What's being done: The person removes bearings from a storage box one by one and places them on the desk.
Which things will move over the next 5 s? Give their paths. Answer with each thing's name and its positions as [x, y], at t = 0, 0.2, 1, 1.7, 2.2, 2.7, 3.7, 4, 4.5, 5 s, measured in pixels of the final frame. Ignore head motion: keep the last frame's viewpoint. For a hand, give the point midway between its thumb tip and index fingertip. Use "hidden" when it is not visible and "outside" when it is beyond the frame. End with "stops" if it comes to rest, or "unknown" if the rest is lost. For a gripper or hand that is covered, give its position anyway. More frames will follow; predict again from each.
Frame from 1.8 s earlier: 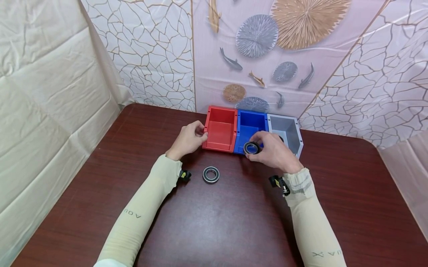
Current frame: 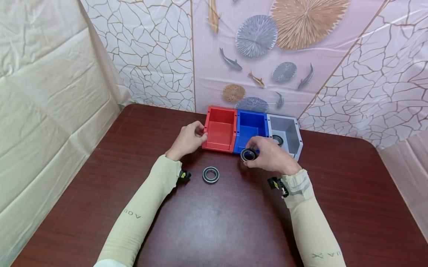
black and silver ring bearing: [249, 155] [249, 156] [247, 159] [248, 161] [248, 164] [249, 165] [247, 168] [247, 168] stops
right hand: [249, 156] [248, 157] [247, 159] [248, 161] [249, 165] [249, 165] [248, 168] [247, 169] [245, 171] [245, 173]

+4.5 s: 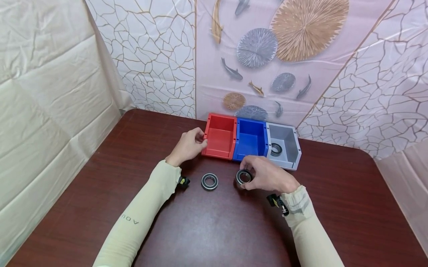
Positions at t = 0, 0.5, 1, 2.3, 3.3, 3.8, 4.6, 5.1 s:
black and silver ring bearing: [244, 177] [245, 178] [244, 180] [242, 184] stops
right hand: [245, 178] [245, 179] [244, 181] [242, 185] stops

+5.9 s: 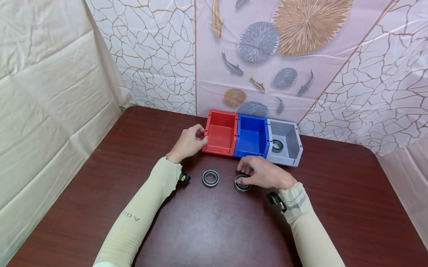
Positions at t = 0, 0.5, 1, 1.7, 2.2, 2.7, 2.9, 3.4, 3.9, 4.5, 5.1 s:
right hand: [242, 176] [242, 170] [243, 165] [247, 158] [250, 154] [255, 149] [257, 147] [261, 146] [265, 143] [270, 141] [275, 136]

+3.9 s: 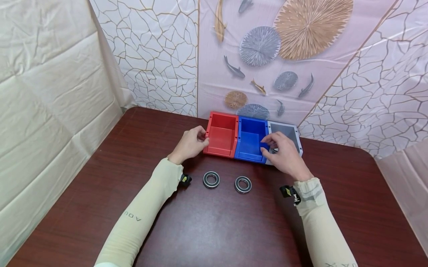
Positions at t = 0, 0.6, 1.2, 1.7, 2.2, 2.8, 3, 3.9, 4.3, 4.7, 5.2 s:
right hand: [266, 145] [270, 142] [275, 138] [277, 139] [280, 138] [278, 142] stops

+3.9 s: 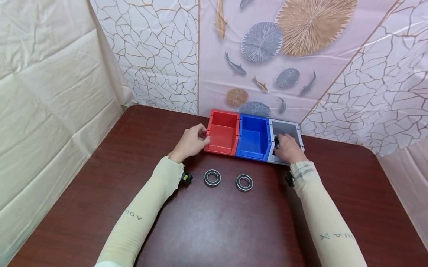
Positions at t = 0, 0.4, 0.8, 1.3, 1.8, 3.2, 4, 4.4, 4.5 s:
black and silver ring bearing: [277, 142] [277, 142] [278, 143] [278, 142] [279, 141] [283, 141] [287, 143] stops

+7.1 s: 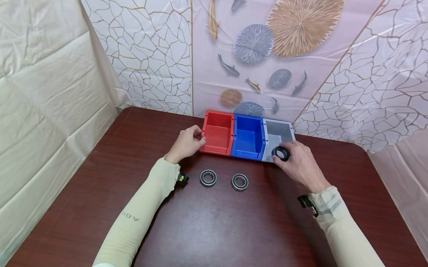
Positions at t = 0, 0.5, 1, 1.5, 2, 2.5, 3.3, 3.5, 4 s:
black and silver ring bearing: [282, 154] [283, 157] [281, 162] [282, 164] [282, 167] [281, 171] [279, 177] [279, 178] [276, 182]
right hand: [280, 151] [281, 154] [280, 159] [280, 163] [280, 166] [279, 169] [278, 175] [277, 177] [275, 181]

